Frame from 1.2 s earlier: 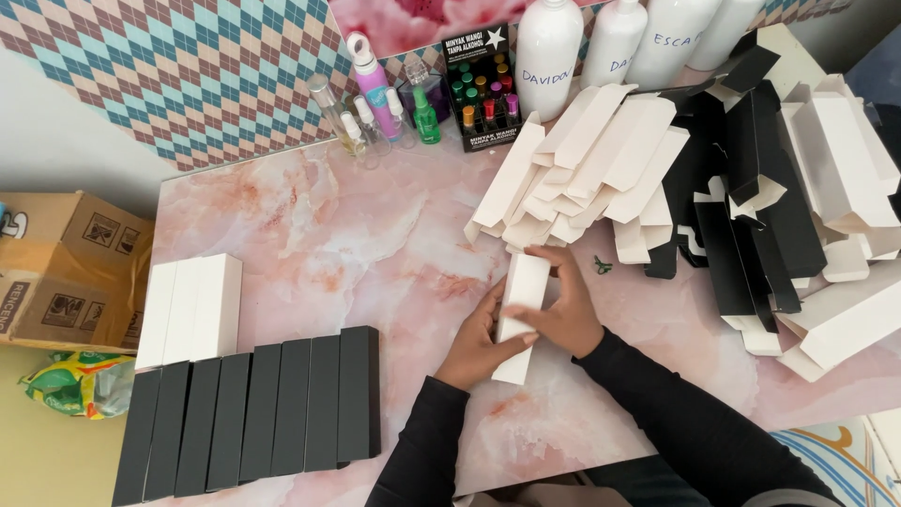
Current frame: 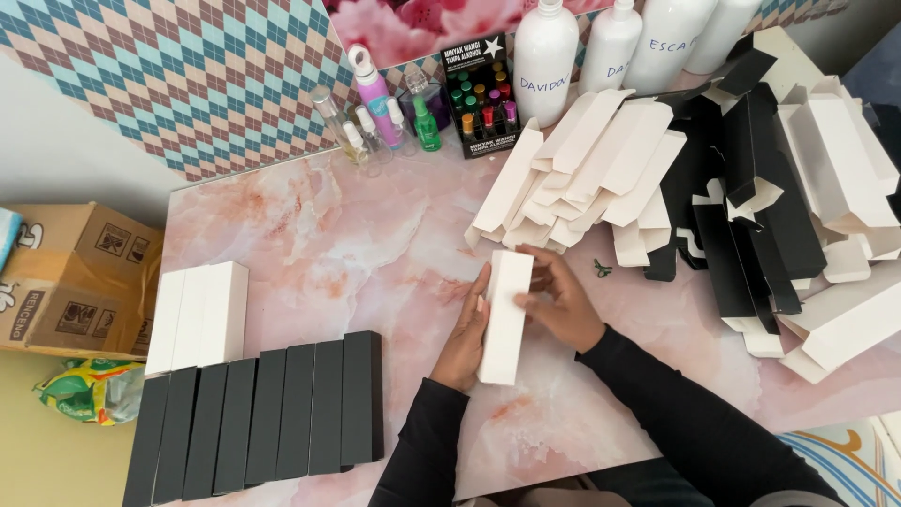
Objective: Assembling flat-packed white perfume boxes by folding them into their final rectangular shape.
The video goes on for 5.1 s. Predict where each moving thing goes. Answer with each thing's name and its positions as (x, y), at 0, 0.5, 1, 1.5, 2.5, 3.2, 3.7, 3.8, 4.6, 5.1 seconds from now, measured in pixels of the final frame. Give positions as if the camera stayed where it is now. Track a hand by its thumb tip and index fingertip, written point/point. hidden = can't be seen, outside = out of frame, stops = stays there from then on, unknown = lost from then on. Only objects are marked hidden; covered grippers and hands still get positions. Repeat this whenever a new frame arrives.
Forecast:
white rectangular perfume box: (505, 317) (500, 338) (508, 334) (502, 310) (506, 307) (510, 315) (519, 323) (518, 321) (513, 321) (522, 290)
left hand: (480, 299)/(485, 265) (507, 312)/(486, 264) (486, 300)/(490, 268) (477, 295)/(482, 270) (480, 295)/(490, 267) (487, 303)/(499, 277) (528, 339)/(526, 298) (522, 327)/(515, 276) (495, 302)/(508, 278) (509, 322)/(502, 275)
right hand: (515, 296)/(523, 248) (526, 281)/(506, 266) (507, 313)/(525, 246) (501, 328)/(525, 237) (495, 341)/(528, 242) (499, 347)/(529, 244) (545, 271)/(537, 262) (553, 264)/(539, 259) (550, 251)/(534, 253) (531, 264)/(544, 231)

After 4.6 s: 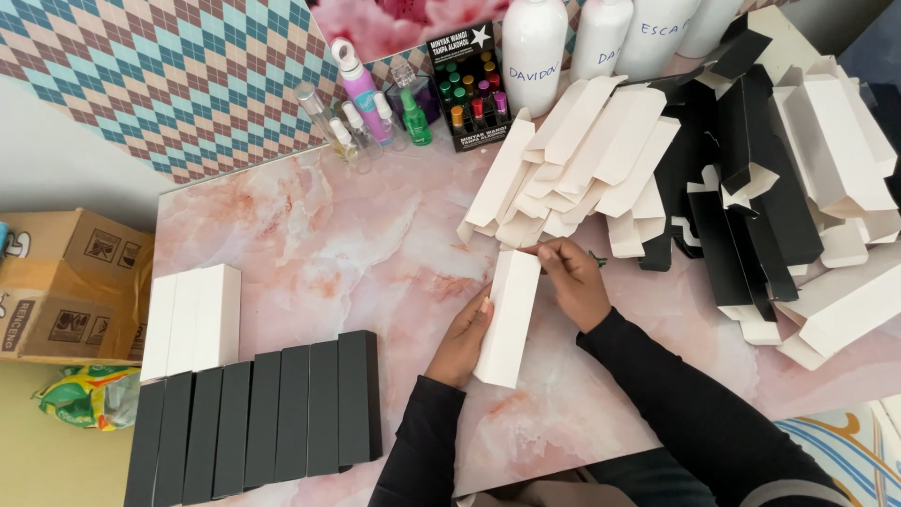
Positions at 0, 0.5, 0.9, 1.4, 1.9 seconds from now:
white rectangular perfume box: (508, 318) (516, 287) (496, 275) (290, 258) (249, 295)
left hand: (489, 301)/(502, 275) (504, 320)/(496, 273) (475, 330)/(472, 284) (299, 321)/(282, 270) (265, 336)/(248, 297)
right hand: (544, 246)/(528, 249) (526, 260)/(538, 226) (507, 283)/(534, 230) (302, 278)/(318, 209) (252, 297)/(262, 246)

